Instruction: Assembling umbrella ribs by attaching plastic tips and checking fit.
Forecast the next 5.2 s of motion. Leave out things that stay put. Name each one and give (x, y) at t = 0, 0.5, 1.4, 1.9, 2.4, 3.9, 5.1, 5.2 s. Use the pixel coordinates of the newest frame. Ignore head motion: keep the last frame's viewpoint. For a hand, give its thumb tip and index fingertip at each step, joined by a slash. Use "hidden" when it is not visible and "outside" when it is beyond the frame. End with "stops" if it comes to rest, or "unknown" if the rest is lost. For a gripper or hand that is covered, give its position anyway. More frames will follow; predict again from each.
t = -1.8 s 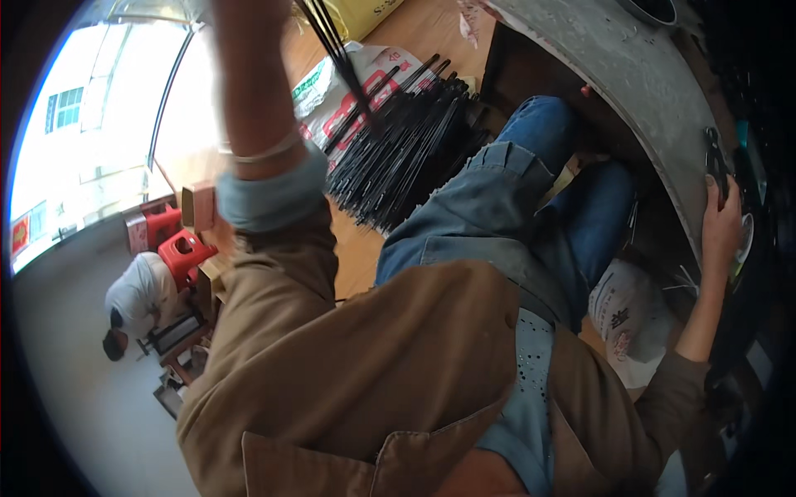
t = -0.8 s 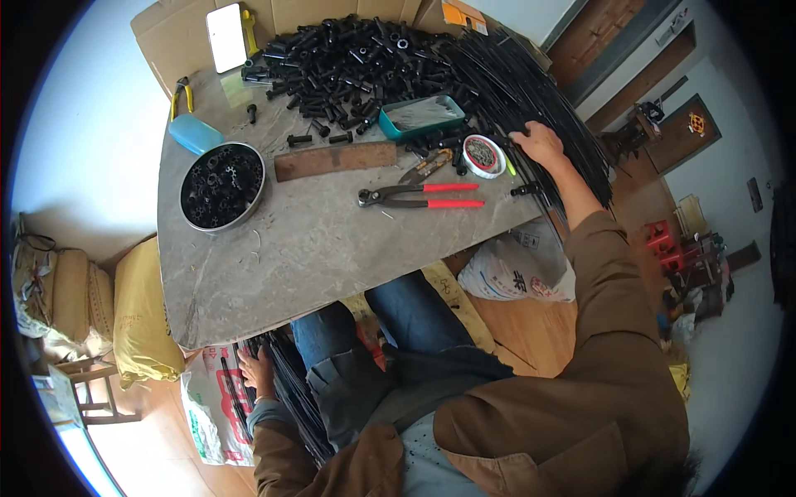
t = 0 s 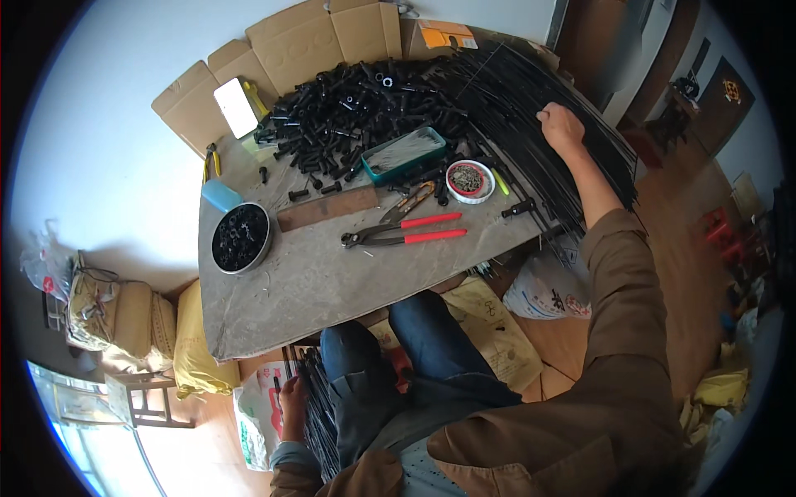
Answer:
assembled black umbrella frame: (295, 391) (296, 395) (279, 401) stops
bundle of black umbrella ribs: hidden (544, 124) outside (282, 81) (306, 93) (357, 108) (280, 215) (271, 228)
left hand: (300, 380)/(300, 380) (307, 388)/(308, 386) (328, 372)/(335, 359) (317, 38)/(372, 67) (305, 97)/(324, 120) (355, 78)/(368, 70) (274, 171)/(312, 164) (252, 181)/(297, 170)
right hand: (534, 117)/(543, 120) (535, 120)/(543, 117) outside/(550, 13) (358, 132)/(354, 98) (310, 177)/(312, 161) (540, 83)/(536, 86) (317, 142)/(286, 200) (304, 223)/(292, 238)

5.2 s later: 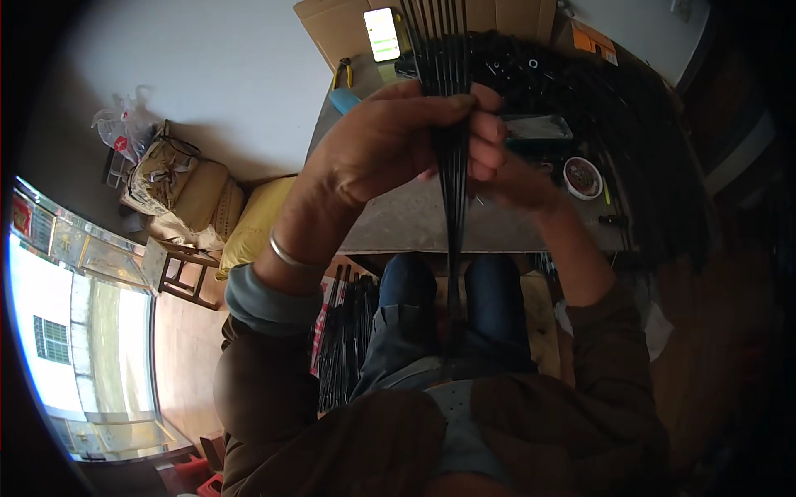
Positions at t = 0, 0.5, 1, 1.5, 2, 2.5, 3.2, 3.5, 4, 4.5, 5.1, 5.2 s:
bundle of black umbrella ribs: (451, 137) (442, 193) (446, 191) (449, 203) (453, 202) (447, 199) (448, 199) (448, 200) (454, 201) (453, 205) stops
thin metal wire: hidden hidden hidden hidden hidden hidden (477, 148) (474, 151) (479, 156) (475, 165) hidden hidden
left hand: (452, 94)/(490, 102) (455, 213)/(468, 209) (465, 224)/(430, 168) (451, 209)/(457, 158) (472, 182)/(484, 165) (467, 179)/(479, 162) (469, 175)/(479, 160) (468, 177)/(478, 164) (476, 181)/(485, 165) (476, 191)/(462, 187) (474, 198)/(464, 176) (473, 198)/(463, 177)
right hand: (463, 149)/(441, 158) (478, 137)/(464, 96) (447, 145)/(428, 147) (439, 216)/(427, 214) (541, 127)/(543, 126) (536, 129)/(538, 125) (496, 140)/(488, 134) (490, 149)/(481, 139) (491, 151)/(499, 140) (475, 169)/(498, 148) (461, 175)/(486, 149) (460, 175)/(485, 148)

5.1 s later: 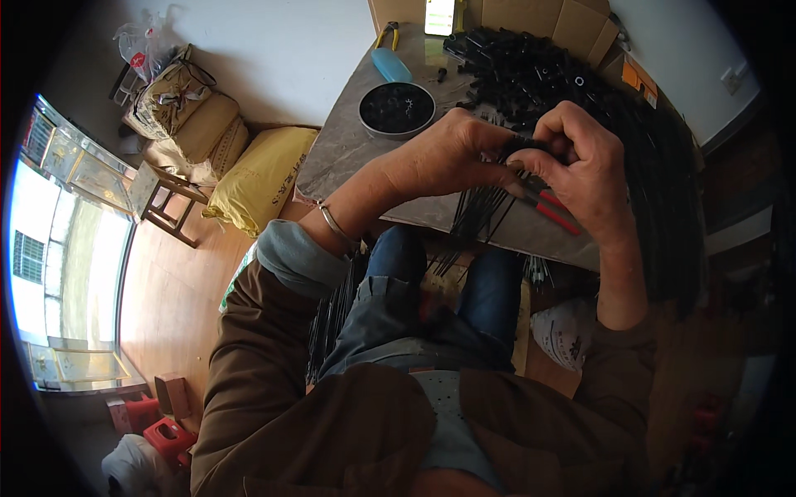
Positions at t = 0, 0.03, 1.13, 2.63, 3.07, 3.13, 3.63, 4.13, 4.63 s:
bundle of black umbrella ribs: (490, 189) (490, 189) (486, 211) (480, 210) stops
thin metal wire: hidden hidden hidden hidden hidden hidden (528, 130) (536, 133) (525, 149)
left hand: (515, 185)/(509, 162) (513, 185)/(508, 162) (485, 250)/(494, 180) stops
right hand: (512, 160)/(544, 142) (511, 159)/(544, 141) (530, 193)/(535, 180) (571, 131)/(575, 128) (506, 95)/(506, 100) (515, 93)/(516, 95) (499, 122)/(507, 112) (507, 121)/(519, 113) (498, 141)/(513, 131)

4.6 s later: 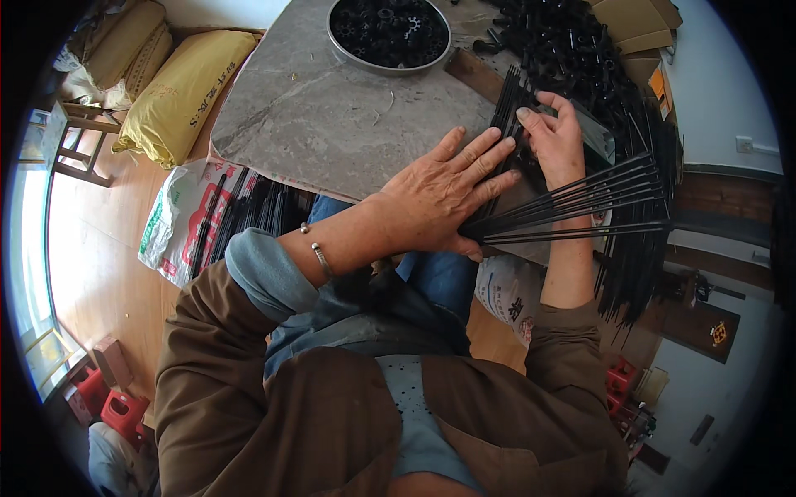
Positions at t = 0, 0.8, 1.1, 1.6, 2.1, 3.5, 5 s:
thin metal wire: (547, 129) (547, 136) (550, 133) (555, 111) hidden (555, 116) (557, 118)
left hand: (475, 257)/(520, 173) (477, 254)/(524, 176) (476, 254)/(523, 176) (472, 252)/(504, 170) (463, 255)/(496, 173) unknown
right hand: (519, 109)/(536, 98) (526, 117)/(543, 97) (534, 110)/(555, 96) (539, 94)/(541, 90) (599, 131)/(600, 129) (530, 89)/(529, 83) (534, 77)/(532, 68)

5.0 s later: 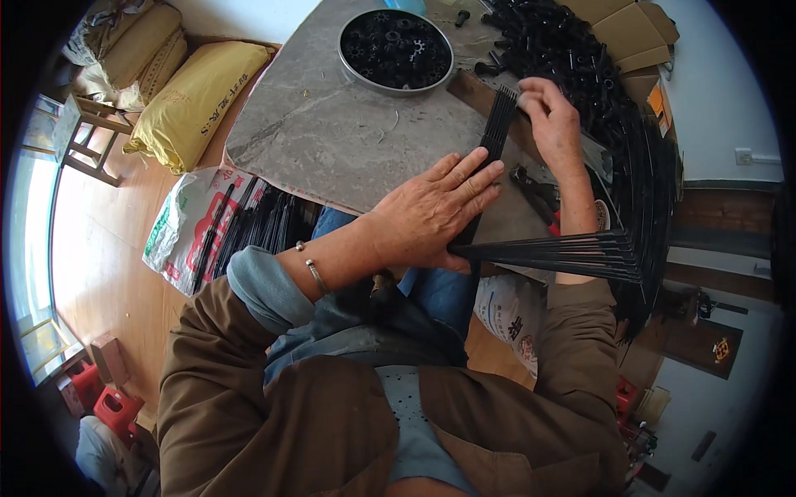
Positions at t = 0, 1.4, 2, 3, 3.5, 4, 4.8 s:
bundle of black umbrella ribs: hidden hidden (464, 233) hidden hidden (464, 234) (486, 177)
thin metal wire: (553, 137) (554, 176) (553, 175) (553, 172) (553, 175) (552, 182) hidden
right hand: (532, 97)/(530, 89) (527, 109)/(523, 104) (527, 107)/(523, 103) (530, 109)/(528, 103) (525, 107)/(522, 100) (529, 107)/(526, 98) (492, 210)/(457, 186)

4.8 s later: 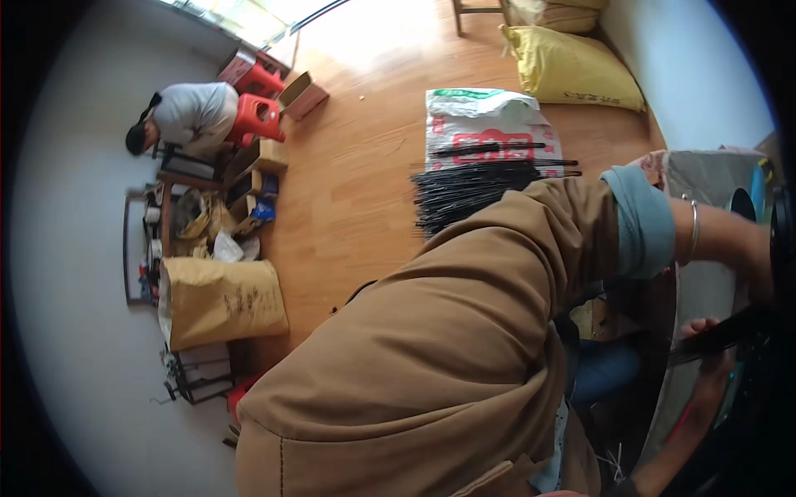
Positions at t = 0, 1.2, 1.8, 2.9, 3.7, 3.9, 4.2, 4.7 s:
bundle of black umbrella ribs: (728, 333) (583, 331) (610, 291) (638, 336) (621, 395) (622, 392) (626, 381) (623, 388)
thin metal wire: hidden hidden hidden (683, 330) (670, 384) (672, 381) (672, 386) hidden
left hand: (766, 338)/(765, 315) (581, 329)/(570, 318) (654, 314)/(636, 303) (669, 366)/(664, 368) (658, 391)/(665, 386) (660, 393)/(674, 377) (665, 380)/(675, 375) (657, 385)/(662, 390)
right hand: (718, 348)/(713, 323) (587, 336)/(581, 332) (628, 337)/(624, 320) (538, 336)/(536, 334) (681, 428)/(694, 410) (670, 398)/(669, 394) (674, 397)/(668, 397) (638, 417)/(648, 396)

